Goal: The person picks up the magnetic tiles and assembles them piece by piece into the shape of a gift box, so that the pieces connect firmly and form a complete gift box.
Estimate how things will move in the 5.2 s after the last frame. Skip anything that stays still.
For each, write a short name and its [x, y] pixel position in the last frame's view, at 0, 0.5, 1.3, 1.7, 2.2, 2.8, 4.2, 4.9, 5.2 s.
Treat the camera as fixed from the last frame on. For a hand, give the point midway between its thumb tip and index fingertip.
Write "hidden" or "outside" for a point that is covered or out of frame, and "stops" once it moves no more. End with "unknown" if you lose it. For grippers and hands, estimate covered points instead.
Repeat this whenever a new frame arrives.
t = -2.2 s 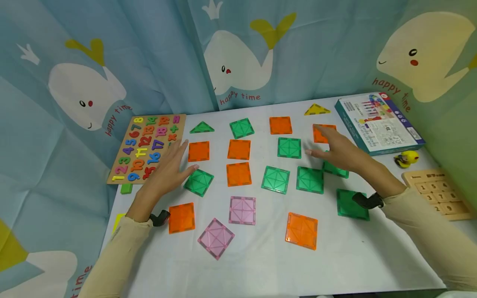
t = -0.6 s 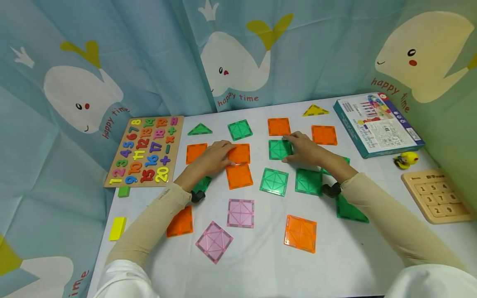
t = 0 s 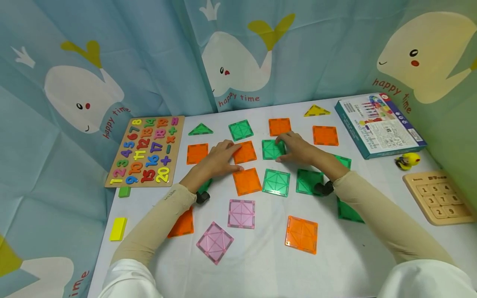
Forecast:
orange square magnetic tile: [247, 181] [247, 181] [247, 181] [248, 181] [243, 179] [248, 172] stops
green square magnetic tile: [277, 182] [277, 182] [277, 182] [276, 181] [278, 179] [272, 170] stops
orange square magnetic tile: [198, 154] [198, 154] [198, 154] [198, 154] [198, 154] [198, 154] [198, 153] [205, 155] [214, 156]
orange square magnetic tile: [326, 136] [326, 136] [326, 136] [326, 136] [326, 136] hidden [324, 134] [311, 144] [303, 148]
left hand: [252, 156] [253, 155] [250, 159] [259, 182] [254, 181] [259, 175] [206, 152] [214, 154] [222, 154]
right hand: [285, 152] [280, 153] [287, 156] [285, 181] [286, 180] [278, 177] [334, 135] [319, 144] [311, 148]

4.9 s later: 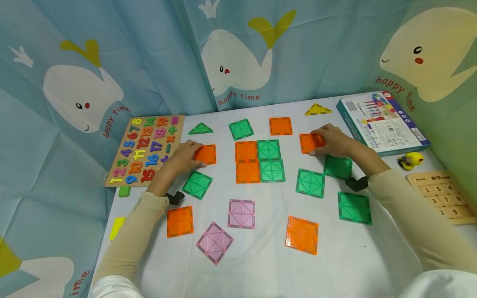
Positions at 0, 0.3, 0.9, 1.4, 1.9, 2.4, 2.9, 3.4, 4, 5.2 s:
orange square magnetic tile: [205, 155] [214, 155] [226, 154] stops
orange square magnetic tile: [312, 143] [304, 147] [293, 148] stops
green square magnetic tile: [198, 185] [198, 185] [198, 185] [198, 185] [198, 185] [198, 185] [198, 185] [196, 185] [202, 186] [226, 173]
green square magnetic tile: [310, 183] [310, 183] [310, 183] [310, 183] [310, 183] [310, 183] [310, 183] [307, 184] [307, 184] [297, 169]
left hand: [214, 154] [222, 154] [235, 154] [235, 153] [234, 152] [235, 152] [217, 157] [207, 181] [212, 184] [236, 177]
right hand: [320, 143] [312, 147] [300, 149] [301, 149] [300, 149] [300, 149] [316, 148] [321, 176] [317, 183] [308, 176]

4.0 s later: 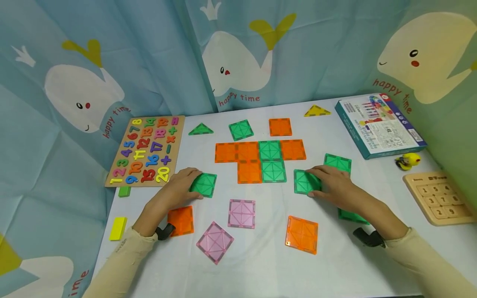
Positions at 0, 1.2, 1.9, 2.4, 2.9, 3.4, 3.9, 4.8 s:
green square magnetic tile: [203, 185] [226, 172] stops
green square magnetic tile: [307, 182] [297, 169] stops
pink square magnetic tile: [241, 214] [241, 214] [241, 214] [242, 213] [243, 206] [251, 195] stops
orange square magnetic tile: [302, 234] [302, 234] [302, 234] [301, 231] [292, 210] [276, 195] stops
left hand: [212, 184] [237, 177] [243, 199] [249, 214] [251, 207] [259, 197] [257, 186] [247, 129]
right hand: [317, 183] [308, 176] [309, 212] [312, 235] [303, 213] [287, 199] [288, 190] [290, 124]

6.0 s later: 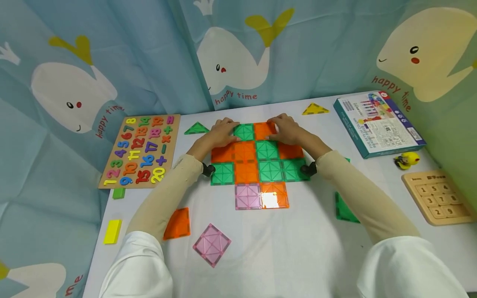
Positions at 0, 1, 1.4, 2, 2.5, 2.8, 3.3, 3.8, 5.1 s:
orange square magnetic tile: [290, 150] [290, 149] [290, 149] [290, 148] [290, 146] [288, 145] [281, 142] stops
green square magnetic tile: [295, 170] [295, 171] [295, 171] [295, 170] [295, 169] [293, 168] [286, 167] [285, 167] [284, 163]
left hand: [250, 131] [249, 131] [249, 131] [250, 131] [249, 130] [247, 127] [245, 128] [242, 132] [226, 160]
right hand: [277, 130] [307, 158] [308, 158] [306, 159] [309, 157] [307, 153] [297, 151] [292, 151] [263, 198]

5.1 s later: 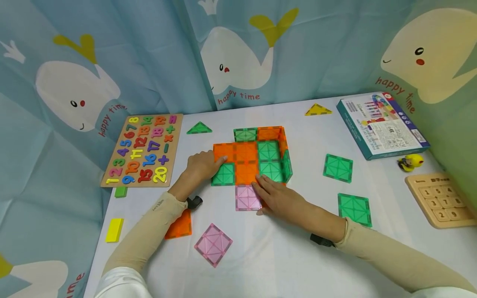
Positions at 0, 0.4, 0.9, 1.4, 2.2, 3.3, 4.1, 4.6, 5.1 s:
orange square magnetic tile: [224, 152] [224, 151] [227, 148] [229, 147] [233, 147] stops
green square magnetic tile: [223, 175] [223, 173] [226, 171] [229, 171] [231, 170] stops
pink square magnetic tile: [248, 198] [248, 198] [247, 197] [247, 192] [247, 184] stops
orange square magnetic tile: [274, 196] [274, 196] hidden hidden hidden [275, 181] stops
orange square magnetic tile: [179, 225] [179, 225] [179, 225] [179, 225] [179, 225] [179, 225] [177, 223] [177, 223] [180, 211]
left hand: [228, 160] [226, 156] [230, 153] [234, 153] [241, 152] [222, 153] [190, 216] [189, 223] [192, 212]
right hand: [265, 198] [265, 199] [267, 198] [269, 196] [270, 186] [288, 166] [351, 169] stops

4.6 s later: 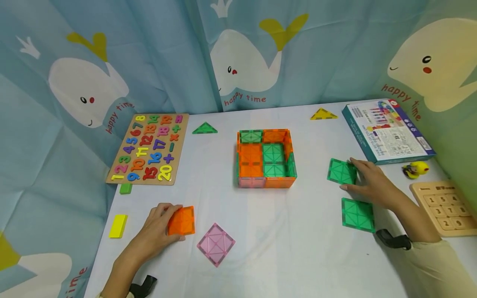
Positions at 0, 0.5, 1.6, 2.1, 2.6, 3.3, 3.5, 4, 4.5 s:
orange square magnetic tile: [181, 221] [184, 210] [252, 139] stops
green square magnetic tile: [342, 172] [341, 172] [284, 137] [277, 140] stops
pink square magnetic tile: [216, 244] [216, 244] [216, 244] [216, 244] [216, 244] [216, 244] [216, 244] [216, 244] [210, 222]
green square magnetic tile: [358, 214] [358, 214] [358, 214] [358, 214] [358, 214] [358, 214] [358, 214] [359, 212] [351, 202]
left hand: [192, 222] [196, 211] [263, 141] [263, 141] [259, 139] [224, 214] [227, 236] [226, 243] [221, 223]
right hand: [355, 172] [354, 171] [294, 138] [287, 140] [292, 140] [351, 186] [360, 203] [367, 214] [359, 206]

